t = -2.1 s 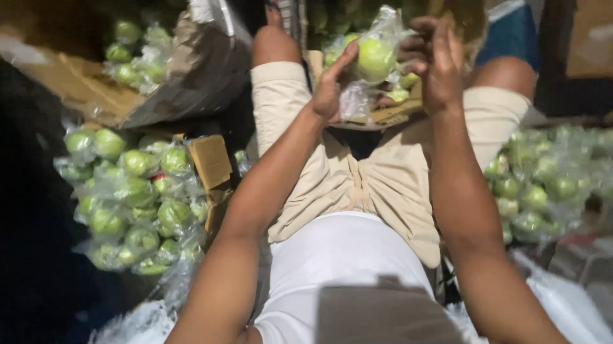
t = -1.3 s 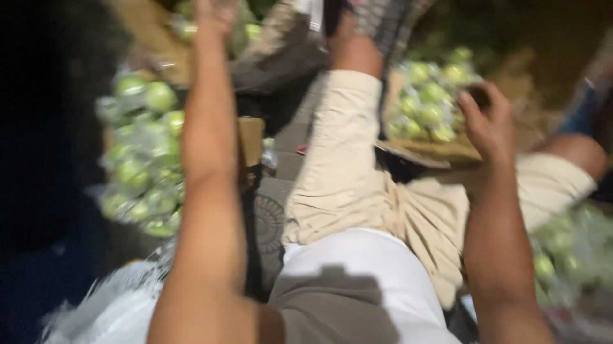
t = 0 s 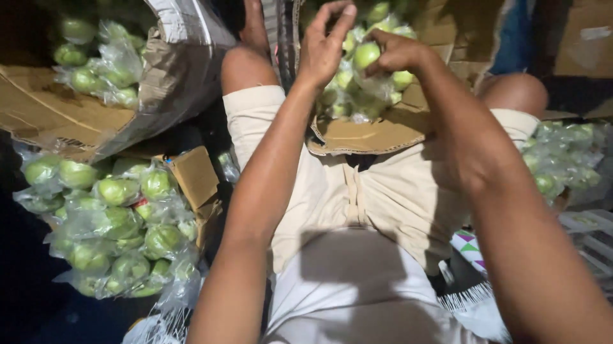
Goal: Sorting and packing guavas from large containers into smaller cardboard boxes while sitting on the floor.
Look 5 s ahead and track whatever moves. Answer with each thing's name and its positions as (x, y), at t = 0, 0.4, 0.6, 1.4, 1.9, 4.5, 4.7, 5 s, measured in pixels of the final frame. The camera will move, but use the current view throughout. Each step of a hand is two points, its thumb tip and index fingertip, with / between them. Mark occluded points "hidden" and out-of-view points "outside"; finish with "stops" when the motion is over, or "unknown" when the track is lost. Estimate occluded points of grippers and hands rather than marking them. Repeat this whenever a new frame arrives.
green guava in clear plastic bag: (368, 57) (412, 107) (399, 106) (369, 95) (371, 97) hidden hidden hidden
green guava in clear plastic bag: hidden hidden hidden hidden hidden hidden (359, 80) (387, 119)
left hand: (354, 14)/(354, 9) (404, 140)/(406, 85) (385, 143)/(388, 93) (355, 80)/(376, 79) (361, 81)/(384, 90) (363, 11)/(364, 2) (348, 15)/outside (388, 117)/(403, 80)
right hand: (367, 79)/(363, 46) (424, 127)/(414, 75) (413, 106)/(405, 76) (402, 79)/(401, 82) (415, 75)/(434, 76) (346, 86)/(340, 91) (358, 102)/(349, 67) (392, 139)/(408, 105)

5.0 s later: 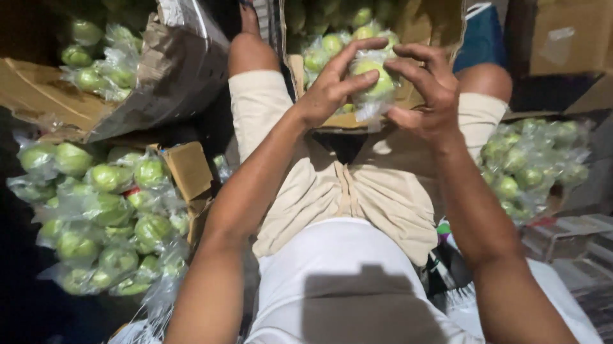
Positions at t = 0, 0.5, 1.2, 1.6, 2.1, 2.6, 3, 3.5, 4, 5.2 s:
green guava in clear plastic bag: (372, 79) (337, 82) (352, 75) (373, 63) (278, 39) (101, 35) hidden hidden hidden hidden
left hand: (372, 75)/(385, 43) (319, 52)/(337, 47) (333, 53)/(353, 35) (368, 92)/(369, 38) (248, 46)/(282, 33) (73, 15)/(82, 22) (284, 16)/(294, 29) outside outside (368, 119)/(351, 74)
right hand: (378, 99)/(390, 61) (353, 119)/(350, 114) (353, 93)/(364, 55) (385, 74)/(392, 41) (370, 82)/(367, 61) (357, 92)/(355, 75) (389, 21)/(393, 21) (377, 92)/(377, 75) (366, 96)/(365, 77) (384, 72)/(358, 69)

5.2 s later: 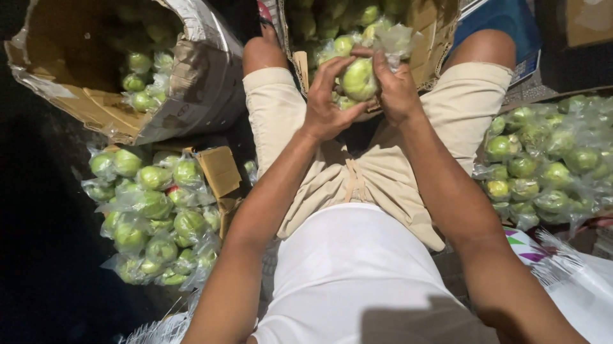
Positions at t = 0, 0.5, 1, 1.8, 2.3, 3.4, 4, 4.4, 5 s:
green guava in clear plastic bag: (360, 78) (357, 70) (339, 71) hidden hidden hidden hidden hidden hidden
green guava in clear plastic bag: hidden hidden hidden hidden hidden (356, 50) (351, 62) (345, 72) (349, 74)
left hand: (372, 101)/(349, 58) (361, 92)/(340, 58) (349, 72)/(335, 45) (100, 73)/(101, 67) (342, 21)/(347, 7) (345, 47)/(359, 33) (350, 89)/(343, 48) (338, 79)/(346, 51) (338, 71)/(352, 45)
right hand: (378, 50)/(356, 53) (397, 47)/(377, 48) (347, 89)/(365, 63) (363, 68)/(367, 64) unknown

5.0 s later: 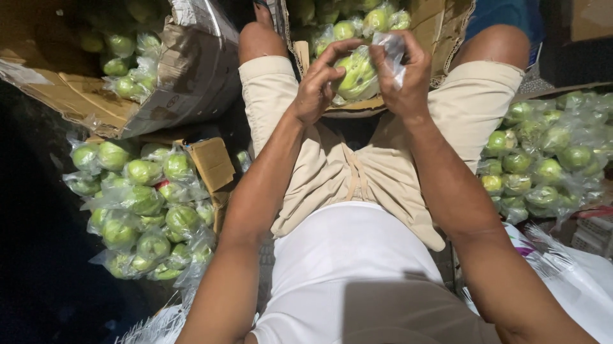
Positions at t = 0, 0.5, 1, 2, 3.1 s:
green guava in clear plastic bag: (355, 75) (378, 48) (115, 47) hidden hidden
left hand: (344, 72)/(360, 44) (374, 76)/(357, 26) (108, 33)/(112, 48) outside (371, 88)/(364, 46)
right hand: (374, 44)/(378, 46) (386, 46)/(386, 31) (385, 25)/(377, 23) (345, 75)/(336, 71) (391, 88)/(402, 30)

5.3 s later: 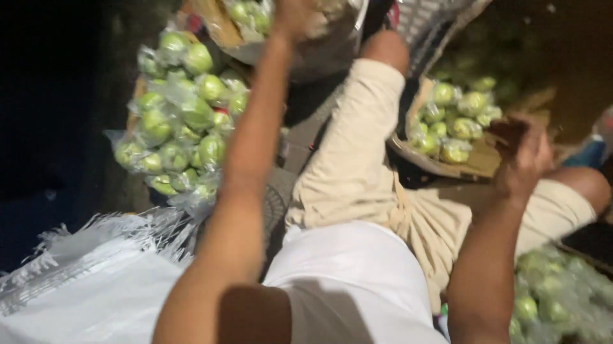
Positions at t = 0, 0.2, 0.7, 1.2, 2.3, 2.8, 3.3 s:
green guava in clear plastic bag: hidden hidden hidden hidden (463, 114) (460, 127) (466, 121)
left hand: (317, 17)/(326, 11) (266, 5)/outside (450, 74)/(465, 46) (492, 71)/(501, 63) (473, 112)/(487, 100) (471, 111)/(471, 109) (471, 97)/(477, 125)
right hand: (540, 130)/(517, 122) (517, 115)/(519, 109) (456, 118)/(458, 122) (475, 121)/(469, 81) (459, 136)/(481, 104) (490, 127)/(488, 117) (500, 120)/(494, 112)

